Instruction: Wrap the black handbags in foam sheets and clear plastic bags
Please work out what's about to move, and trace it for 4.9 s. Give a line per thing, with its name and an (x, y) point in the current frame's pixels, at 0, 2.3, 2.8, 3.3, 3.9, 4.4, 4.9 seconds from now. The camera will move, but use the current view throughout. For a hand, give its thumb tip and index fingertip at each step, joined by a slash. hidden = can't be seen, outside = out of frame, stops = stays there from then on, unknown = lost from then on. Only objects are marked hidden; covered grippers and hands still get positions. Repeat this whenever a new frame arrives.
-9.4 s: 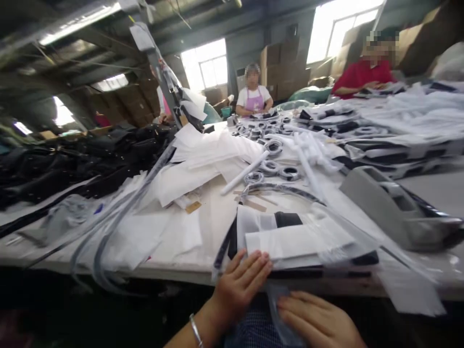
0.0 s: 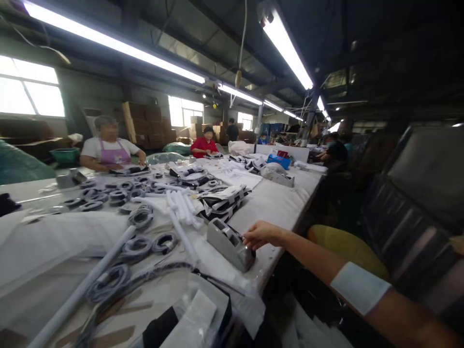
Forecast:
piece of clear tape: (239, 238) (249, 271) outside outside outside outside outside
right hand: (241, 236)/(244, 242) (248, 268)/(249, 271) outside outside outside outside outside

